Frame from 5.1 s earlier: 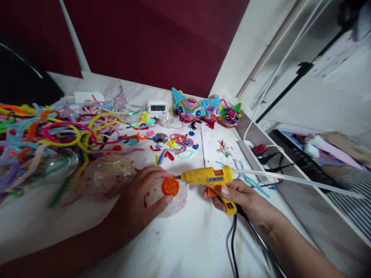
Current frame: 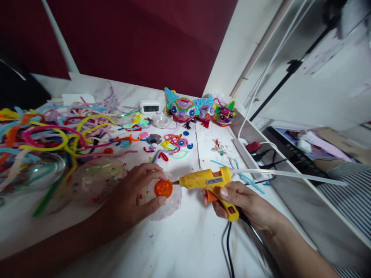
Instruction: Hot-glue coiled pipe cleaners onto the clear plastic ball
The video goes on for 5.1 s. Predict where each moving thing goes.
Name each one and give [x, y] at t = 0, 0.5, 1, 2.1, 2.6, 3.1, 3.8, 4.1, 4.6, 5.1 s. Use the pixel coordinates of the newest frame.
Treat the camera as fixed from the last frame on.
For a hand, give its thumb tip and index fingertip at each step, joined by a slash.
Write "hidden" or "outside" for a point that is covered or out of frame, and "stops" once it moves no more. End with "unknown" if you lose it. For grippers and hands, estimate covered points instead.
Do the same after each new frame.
yellow hot glue gun: [211, 181] [217, 179] [197, 188] [191, 193] stops
right hand: [216, 188]/[203, 204] [219, 193]/[214, 197] [204, 200]/[200, 187] [182, 205]/[168, 189] [181, 205]/[166, 189] [174, 203]/[157, 191] [180, 205]/[164, 194] [185, 200]/[172, 193] [234, 196]/[228, 197] [241, 223]/[234, 221]

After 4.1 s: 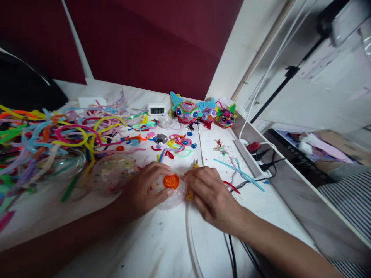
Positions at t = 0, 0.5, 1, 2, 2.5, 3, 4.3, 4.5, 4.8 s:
yellow hot glue gun: [191, 185] [191, 185] [191, 185] [196, 184] [195, 183] [197, 184] [263, 201] [260, 201] [244, 189]
clear plastic ball with orange coil: [169, 189] [170, 188] [170, 189] [169, 186] [167, 182] stops
left hand: [168, 187]/[172, 177] [170, 186]/[172, 177] [170, 187]/[174, 175] [169, 199]/[170, 169] [164, 196]/[169, 158] [169, 194]/[170, 163] [169, 194]/[173, 166] stops
right hand: [192, 192]/[180, 185] [236, 190]/[231, 190] [242, 214]/[236, 213] [210, 195]/[203, 186] [210, 196]/[205, 186] [215, 193]/[207, 187] [282, 209]/[277, 202] [280, 211]/[274, 202] [262, 193]/[255, 188]

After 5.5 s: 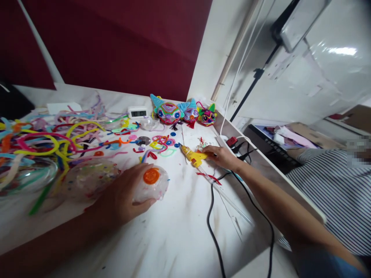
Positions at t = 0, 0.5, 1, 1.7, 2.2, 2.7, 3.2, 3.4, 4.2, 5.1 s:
yellow hot glue gun: [194, 157] [196, 158] [196, 158] [196, 158] [195, 157] [194, 159] [198, 154] [199, 155] [185, 165] [186, 165]
short red pipe cleaner: [209, 177] [207, 177] [216, 168] [191, 199] stops
left hand: [150, 196]/[153, 166] [152, 196]/[154, 166] [153, 197]/[154, 169] [151, 183]/[153, 170] [150, 186]/[153, 170] stops
right hand: [206, 158]/[201, 154] [215, 175]/[210, 179] [223, 171]/[216, 168] [202, 174]/[200, 166] [204, 163]/[199, 154] [199, 160]/[194, 154] [201, 162]/[197, 153] [201, 167]/[196, 164] [187, 171]/[184, 186] [187, 170]/[187, 187]

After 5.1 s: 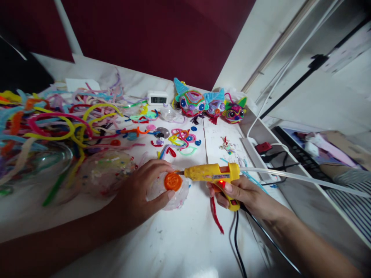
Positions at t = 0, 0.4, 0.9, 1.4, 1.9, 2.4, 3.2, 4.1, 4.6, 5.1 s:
right hand: [222, 184]/[213, 199] [222, 184]/[215, 202] [221, 182]/[212, 200] [224, 183]/[215, 199] [222, 180]/[211, 198] [223, 181]/[210, 199] [222, 184]/[215, 204] [226, 190]/[229, 214] [222, 180]/[213, 200] [225, 185]/[217, 206]

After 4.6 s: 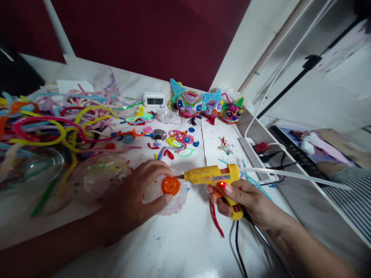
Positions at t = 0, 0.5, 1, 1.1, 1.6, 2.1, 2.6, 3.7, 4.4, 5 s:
yellow hot glue gun: [217, 177] [221, 180] [219, 178] [218, 179] [221, 181] [220, 181] [229, 185] [218, 176] [223, 177] [223, 177]
right hand: [222, 184]/[212, 204] [225, 188]/[217, 210] [224, 188]/[214, 207] [224, 186]/[215, 207] [226, 189]/[217, 210] [224, 187]/[215, 210] [233, 194]/[223, 214] [227, 185]/[218, 173] [195, 201]/[175, 185] [182, 189]/[177, 181]

